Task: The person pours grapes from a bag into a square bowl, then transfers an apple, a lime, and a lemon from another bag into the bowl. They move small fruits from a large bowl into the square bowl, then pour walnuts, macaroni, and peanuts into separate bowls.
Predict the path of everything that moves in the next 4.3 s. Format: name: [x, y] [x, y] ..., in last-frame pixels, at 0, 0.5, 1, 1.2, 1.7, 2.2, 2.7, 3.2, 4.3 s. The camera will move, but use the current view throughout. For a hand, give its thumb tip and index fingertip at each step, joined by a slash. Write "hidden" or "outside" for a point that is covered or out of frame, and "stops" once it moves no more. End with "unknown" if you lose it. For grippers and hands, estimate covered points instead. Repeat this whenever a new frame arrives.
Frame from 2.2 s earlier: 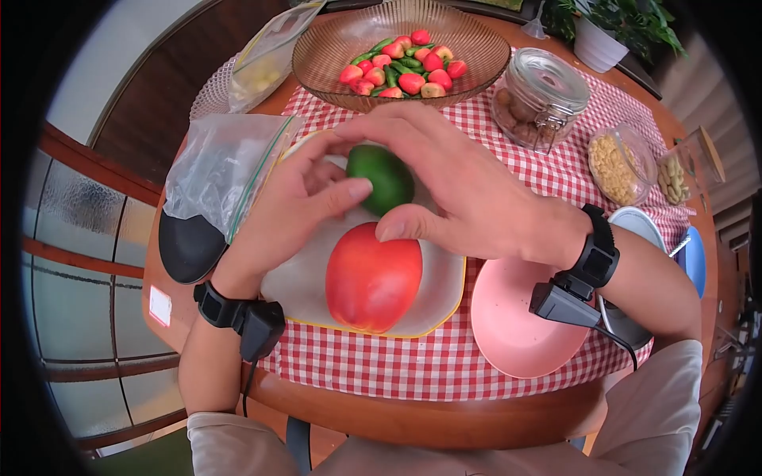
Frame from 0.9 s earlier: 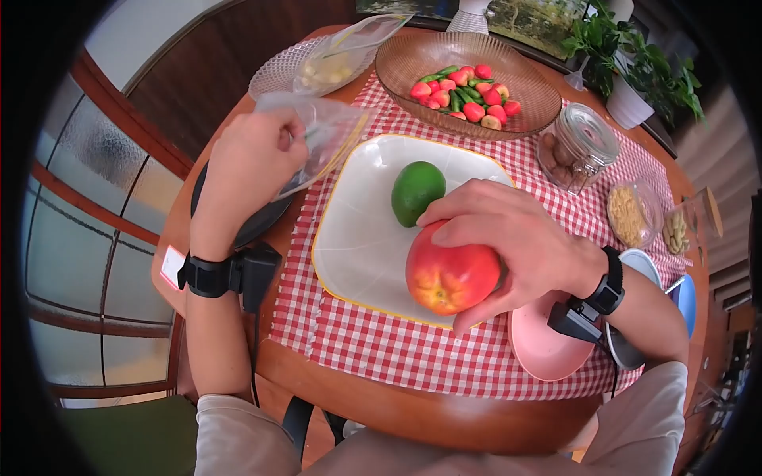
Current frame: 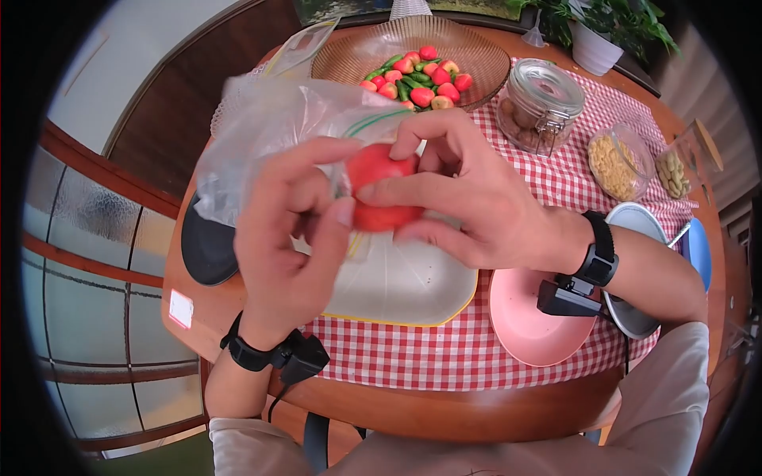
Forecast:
large red apple: [381, 187] [337, 165] [212, 131] [253, 194] [266, 170] [284, 142] [314, 163] [353, 192] [162, 60]
green lime: hidden hidden [355, 181] [351, 177] [354, 180] [397, 235] [401, 207] [389, 220] [145, 79]
clear zip bag with green seal: [292, 137] [322, 169] [209, 141] [211, 163] [288, 133] [311, 150] [363, 191] [370, 198] [133, 77]
left hand: [339, 206]/[341, 146] [255, 174]/[248, 127] [147, 162]/[149, 140] [123, 176]/[122, 149] [265, 151]/[270, 140] [346, 184]/[347, 164] [298, 184]/[289, 158] [275, 198]/[274, 153] [126, 83]/[119, 88]
right hand: [411, 236]/[389, 200] [440, 197]/[413, 191] [417, 232]/[364, 196] [419, 233]/[360, 196] [421, 239]/[353, 194] [424, 260]/[380, 218] [404, 257]/[378, 176] [414, 176]/[400, 115] [417, 244]/[407, 236]

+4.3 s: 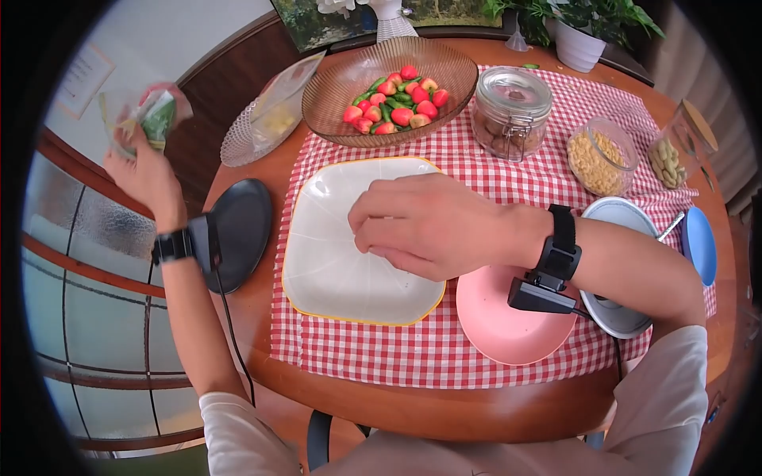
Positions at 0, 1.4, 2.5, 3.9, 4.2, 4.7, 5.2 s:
large red apple: [169, 102] [248, 106] stops
green lime: [156, 120] [238, 135] stops
clear zip bag with green seal: [145, 118] [232, 121] stops
bunch of small red fruits and green peppers: [395, 101] [397, 103] [351, 76] [359, 235] stops
left hand: [140, 123]/[134, 126] [392, 133]/[396, 92] [339, 99]/[344, 72] [382, 134]/[411, 84] [378, 145]/[400, 114] [378, 137]/[399, 117] [339, 133]/[362, 103]
right hand: [385, 251]/[375, 245] [396, 113]/[391, 91] [343, 101]/[335, 73] [393, 140]/[383, 92] [384, 144]/[378, 99] [389, 131]/[387, 112] [361, 112]/[345, 89]

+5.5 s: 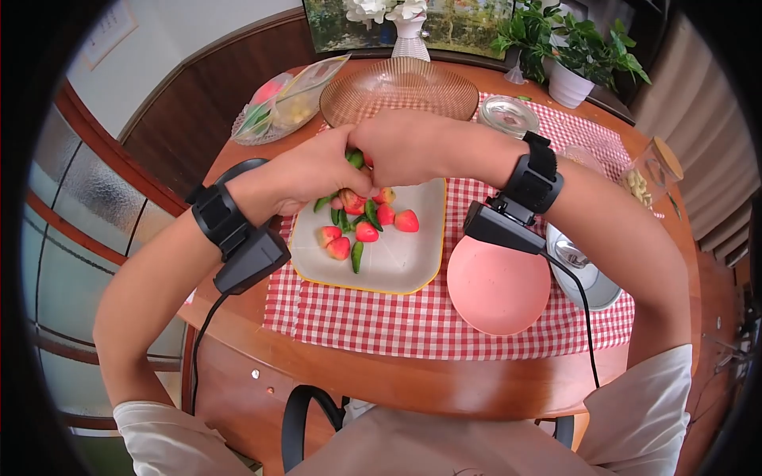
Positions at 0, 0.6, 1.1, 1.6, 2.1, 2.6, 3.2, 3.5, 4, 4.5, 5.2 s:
bunch of small red fruits and green peppers: [357, 190] [367, 213] [367, 213] [367, 213] [367, 213] [367, 213] [367, 213] [367, 213] [361, 219] [356, 207] [372, 214]
left hand: [371, 193]/[382, 162] [375, 119]/[382, 86] [392, 149]/[396, 144] [398, 135]/[407, 126] [390, 119]/[406, 115] [351, 112]/[367, 99] [381, 107]/[384, 114] [353, 154]/[359, 158] [368, 251]/[382, 162] [353, 210]/[364, 146] [367, 231]/[392, 165]
right hand: [378, 183]/[366, 160] [382, 103]/[378, 94] [401, 148]/[395, 143] [400, 140]/[384, 134] [391, 129]/[369, 124] [371, 113]/[361, 113] [393, 128]/[380, 131] [394, 218]/[372, 193] [379, 226]/[372, 202] [372, 200]/[365, 181] [389, 232]/[366, 198]

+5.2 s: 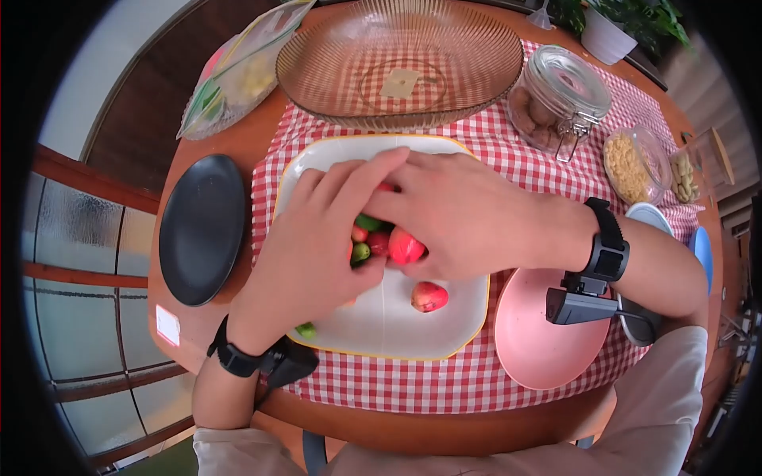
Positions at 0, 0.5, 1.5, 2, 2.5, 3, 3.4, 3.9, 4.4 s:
bunch of small red fruits and green peppers: [379, 240] [349, 259] [372, 258] [367, 274] [372, 252] [375, 249] [380, 281] [374, 251] [367, 261]
left hand: [374, 259]/[405, 159] [350, 333]/[361, 165] [348, 259]/[359, 208] [368, 318]/[367, 195] [355, 273]/[374, 202] [332, 230]/[352, 186] [376, 331]/[390, 212] [345, 255]/[369, 191] [354, 293]/[365, 185]
right hand: [406, 258]/[366, 210] [399, 223]/[346, 198] [397, 250]/[361, 244] [392, 314]/[337, 248] [421, 265]/[360, 230] [399, 231]/[373, 208] [412, 326]/[347, 263] [395, 254]/[373, 229] [392, 318]/[361, 234]

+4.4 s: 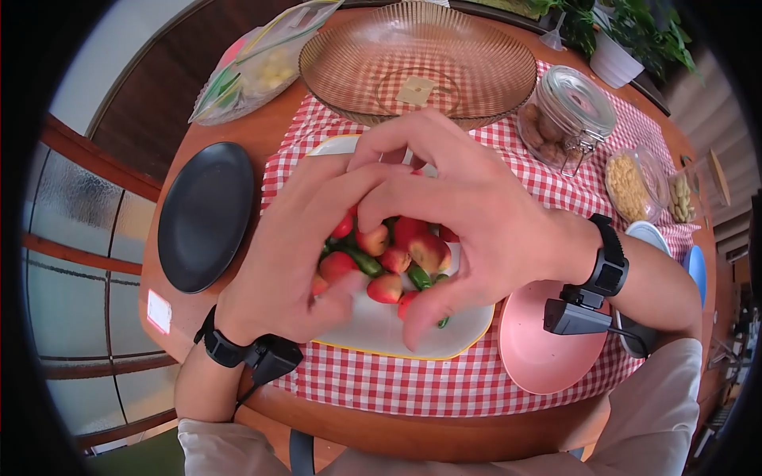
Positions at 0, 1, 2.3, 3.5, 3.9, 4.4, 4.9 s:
bunch of small red fruits and green peppers: [385, 252] [383, 241] [376, 251] [393, 255] [389, 246] [395, 279] [388, 250]
left hand: [364, 287]/[387, 178] [368, 256]/[389, 179] [368, 263]/[389, 200] [374, 261]/[391, 177] [366, 238]/[380, 157] [388, 323]/[396, 206] [370, 261]/[370, 222]
right hand: [404, 311]/[381, 224] [410, 238]/[377, 211] [403, 252]/[373, 239] [402, 255]/[384, 216] [387, 254]/[367, 211] [427, 320]/[363, 253] [414, 244]/[372, 214]

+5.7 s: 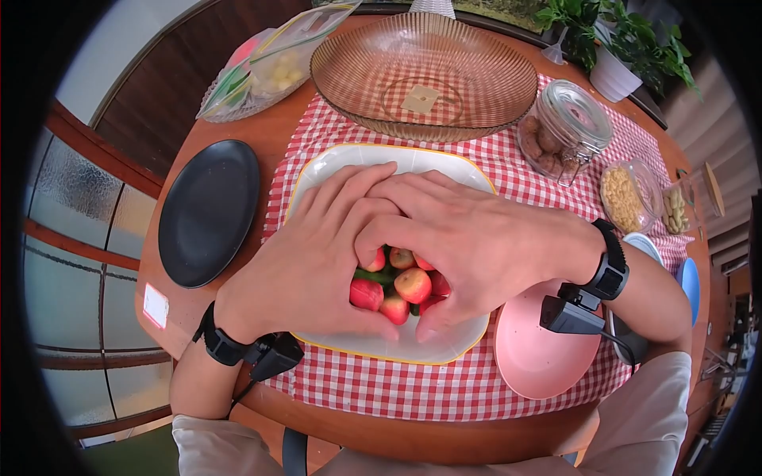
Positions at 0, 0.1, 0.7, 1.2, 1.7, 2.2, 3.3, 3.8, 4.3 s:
bunch of small red fruits and green peppers: [398, 281] [395, 276] [384, 251] [391, 291] [383, 263] [377, 252] [383, 258] [380, 255] [390, 272]
left hand: [389, 320]/[399, 212] [384, 300]/[395, 213] [365, 244]/[378, 203] [390, 325]/[403, 235] [369, 281]/[393, 218] [357, 265]/[402, 200] [379, 298]/[398, 207] [364, 247]/[402, 191] [390, 303]/[410, 210]
right hand: [434, 319]/[383, 261] [421, 303]/[377, 257] [408, 255]/[385, 231] [412, 312]/[380, 262] [412, 268]/[379, 239] [409, 247]/[374, 235] [404, 281]/[381, 233] [402, 241]/[383, 223] [403, 318]/[362, 254]

